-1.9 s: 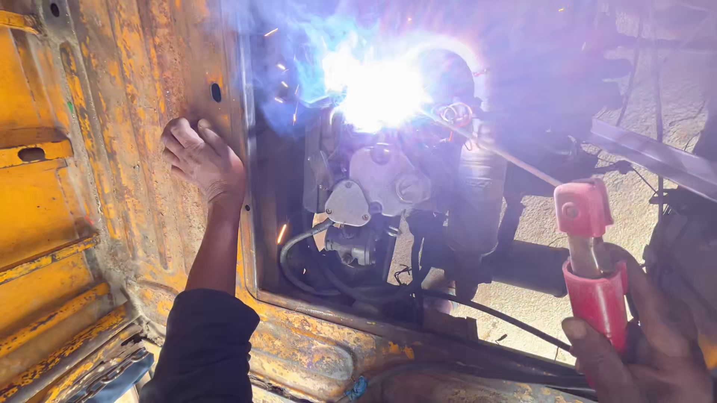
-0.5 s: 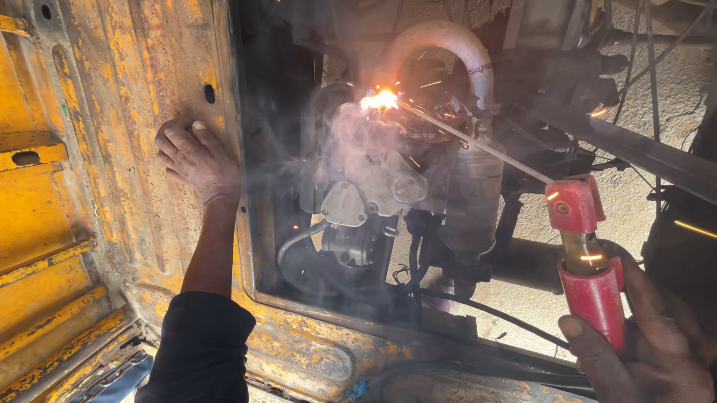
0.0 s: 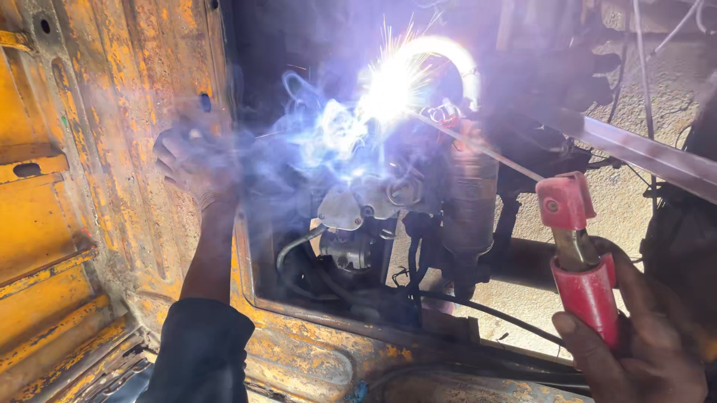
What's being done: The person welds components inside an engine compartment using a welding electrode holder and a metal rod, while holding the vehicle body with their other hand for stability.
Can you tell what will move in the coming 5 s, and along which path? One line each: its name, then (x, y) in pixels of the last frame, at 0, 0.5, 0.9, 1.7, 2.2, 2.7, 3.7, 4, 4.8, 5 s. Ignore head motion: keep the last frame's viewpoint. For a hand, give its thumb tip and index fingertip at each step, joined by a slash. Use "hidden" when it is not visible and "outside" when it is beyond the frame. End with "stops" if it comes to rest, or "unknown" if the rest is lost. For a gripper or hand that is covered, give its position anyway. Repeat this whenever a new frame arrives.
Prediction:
red electrode holder with welding rod: (577, 255) (574, 251) (571, 250) (564, 243) (563, 245) (560, 248) (554, 247) (553, 245) (540, 239) (538, 243)
left hand: (217, 122)/(178, 129) (202, 131)/(183, 127) (198, 129)/(184, 126) (197, 128)/(181, 124) (196, 127)/(180, 123) (198, 127)/(180, 123) stops
right hand: (563, 313)/(600, 253) (564, 308)/(604, 252) (562, 308)/(604, 246) (560, 302)/(597, 247) (553, 306)/(590, 239) (552, 307)/(590, 244) (547, 306)/(582, 240) (547, 305)/(585, 243) (531, 303)/(579, 242) (530, 305)/(577, 245)

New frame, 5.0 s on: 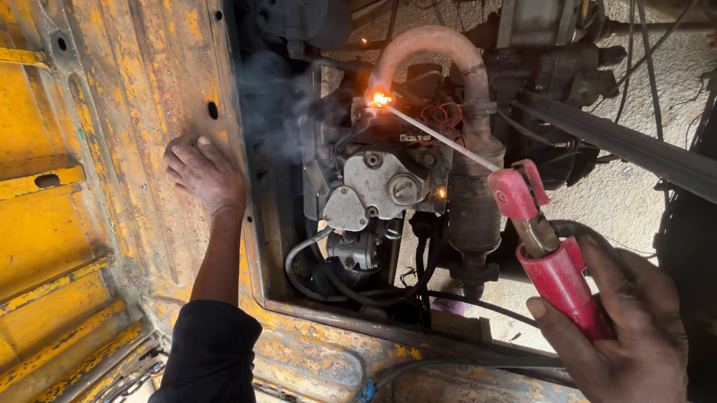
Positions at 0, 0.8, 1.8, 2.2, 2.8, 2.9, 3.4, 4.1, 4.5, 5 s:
red electrode holder with welding rod: (541, 241) (521, 261) (375, 289) (368, 286) (350, 290) (341, 290) (348, 277) (352, 278) (346, 282) (351, 278)
left hand: (205, 138)/(189, 137) (208, 135)/(182, 134) (233, 138)/(209, 132) (232, 143)/(206, 134) (222, 139)/(205, 133) (221, 140)/(205, 133) (225, 138)/(207, 131) stops
right hand: (535, 303)/(580, 242) (515, 334)/(574, 281) (387, 346)/(388, 327) (373, 342)/(385, 313) (354, 350)/(365, 306) (345, 352)/(356, 308) (352, 347)/(376, 301) (360, 347)/(376, 306) (356, 352)/(365, 310) (359, 345)/(371, 304)

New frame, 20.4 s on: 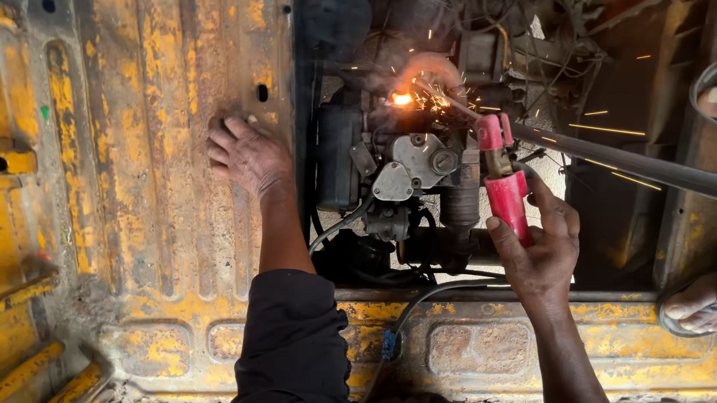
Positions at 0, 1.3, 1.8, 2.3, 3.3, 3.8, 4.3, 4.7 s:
red electrode holder with welding rod: (501, 175) (494, 172) (488, 170) (495, 171) (480, 173) stops
right hand: (492, 221)/(534, 177) (488, 220)/(526, 174) (484, 215)/(521, 174) (487, 215)/(527, 174) (478, 218)/(511, 177) stops

